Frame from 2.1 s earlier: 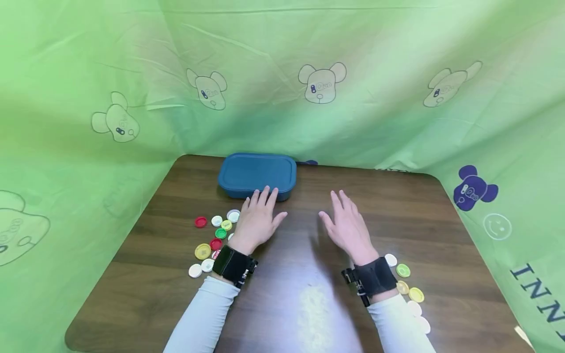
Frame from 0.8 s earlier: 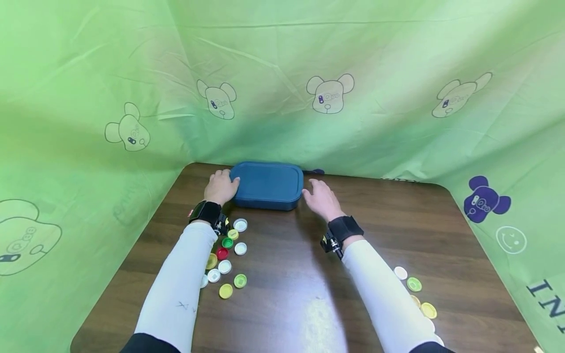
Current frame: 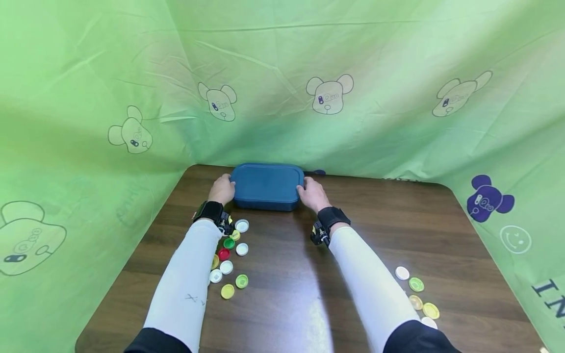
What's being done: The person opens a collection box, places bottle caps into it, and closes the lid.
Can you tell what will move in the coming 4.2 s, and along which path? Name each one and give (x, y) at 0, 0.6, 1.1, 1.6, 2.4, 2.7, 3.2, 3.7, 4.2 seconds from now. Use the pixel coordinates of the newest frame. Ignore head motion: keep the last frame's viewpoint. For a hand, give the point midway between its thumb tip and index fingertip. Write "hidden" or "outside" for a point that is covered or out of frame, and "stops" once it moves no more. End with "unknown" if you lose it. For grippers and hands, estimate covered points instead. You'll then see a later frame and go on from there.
blue plastic box: (267, 204) (276, 206) (288, 214) (299, 229) (315, 268) (320, 277) (321, 280) (324, 274) (324, 274)
blue plastic lid: (267, 183) (277, 185) (289, 191) (300, 204) (316, 238) (321, 246) stops
left hand: (228, 178) (239, 180) (253, 186) (261, 199) (274, 235) (277, 243) (277, 246) (277, 244) (276, 259)
right hand: (302, 181) (313, 183) (329, 189) (341, 204) (365, 241) (371, 249) (373, 254) (374, 244) (363, 228)

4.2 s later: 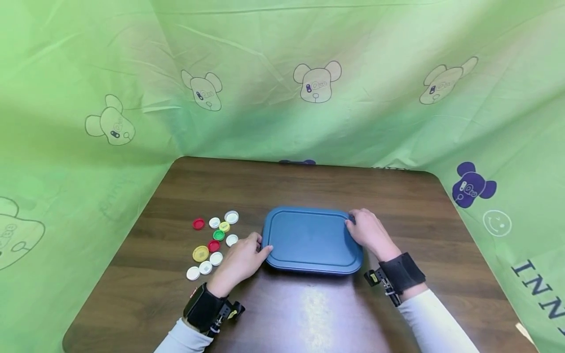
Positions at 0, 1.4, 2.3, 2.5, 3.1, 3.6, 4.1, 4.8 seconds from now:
blue plastic lid: (313, 238) (313, 238) (319, 215) (324, 211) (364, 180) (383, 180) (391, 194) (384, 199)
left hand: (266, 250) (262, 248) (266, 216) (270, 205) (268, 217) (266, 233) stops
right hand: (352, 217) (354, 217) (369, 202) (376, 201) (412, 188) (412, 197) (396, 207) (374, 224)

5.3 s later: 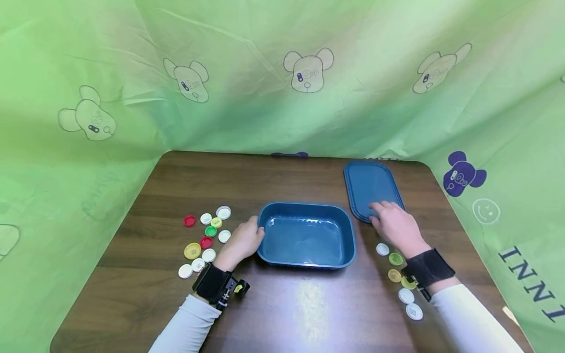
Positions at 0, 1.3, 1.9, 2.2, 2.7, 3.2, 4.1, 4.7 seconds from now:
white bottle cap: (414, 311) (414, 311) (414, 311) (414, 309) (415, 310) (418, 307) (360, 250) (323, 242)
right hand: (375, 214) (413, 285) (416, 306) (416, 310) (418, 313) (420, 311) (361, 255) (323, 245)

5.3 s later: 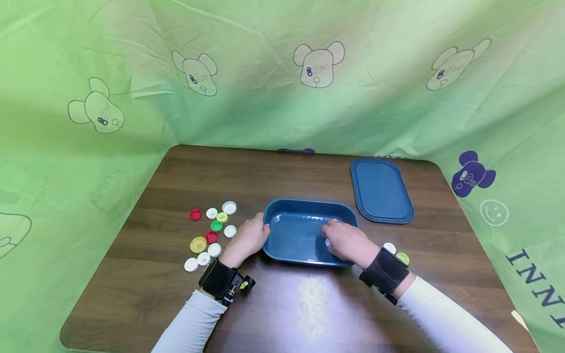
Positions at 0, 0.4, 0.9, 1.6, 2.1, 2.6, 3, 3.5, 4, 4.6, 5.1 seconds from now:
white bottle cap: (412, 295) (412, 295) (412, 295) (412, 295) (415, 294) (414, 294) (415, 291) (402, 267) (376, 241) (349, 225) (339, 224)
right hand: (329, 244) (362, 230) (396, 245) (417, 285) (415, 296) (413, 299) (414, 294) (402, 271) (375, 246) (347, 230) (337, 229)

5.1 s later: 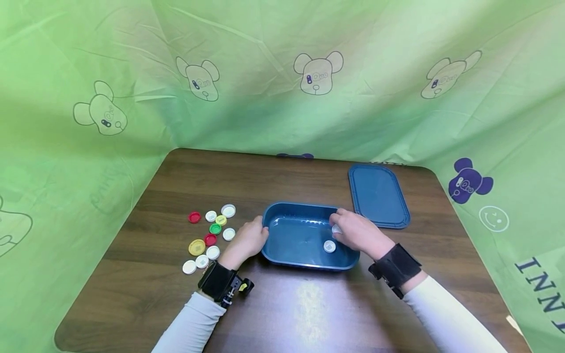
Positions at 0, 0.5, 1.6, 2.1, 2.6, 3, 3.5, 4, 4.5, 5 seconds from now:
yellow bottle cap: (411, 288) (411, 288) (411, 288) (411, 288) (411, 288) (411, 288) (411, 288) (411, 289) (412, 282) (392, 265)
right hand: (334, 234) (332, 234) (346, 234) (373, 243) (399, 263) (407, 279) (411, 291) (412, 294) (412, 288) (393, 270)

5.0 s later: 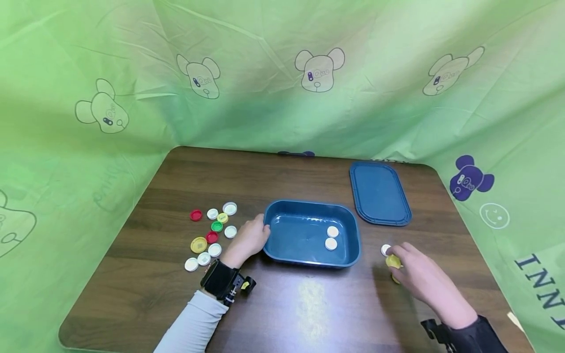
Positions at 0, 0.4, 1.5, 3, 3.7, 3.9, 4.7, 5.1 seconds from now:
yellow bottle cap: (394, 262) (365, 249) (333, 257) (328, 258) stops
right hand: (394, 267) (365, 255) (337, 256) (383, 262) (405, 275) (403, 277) stops

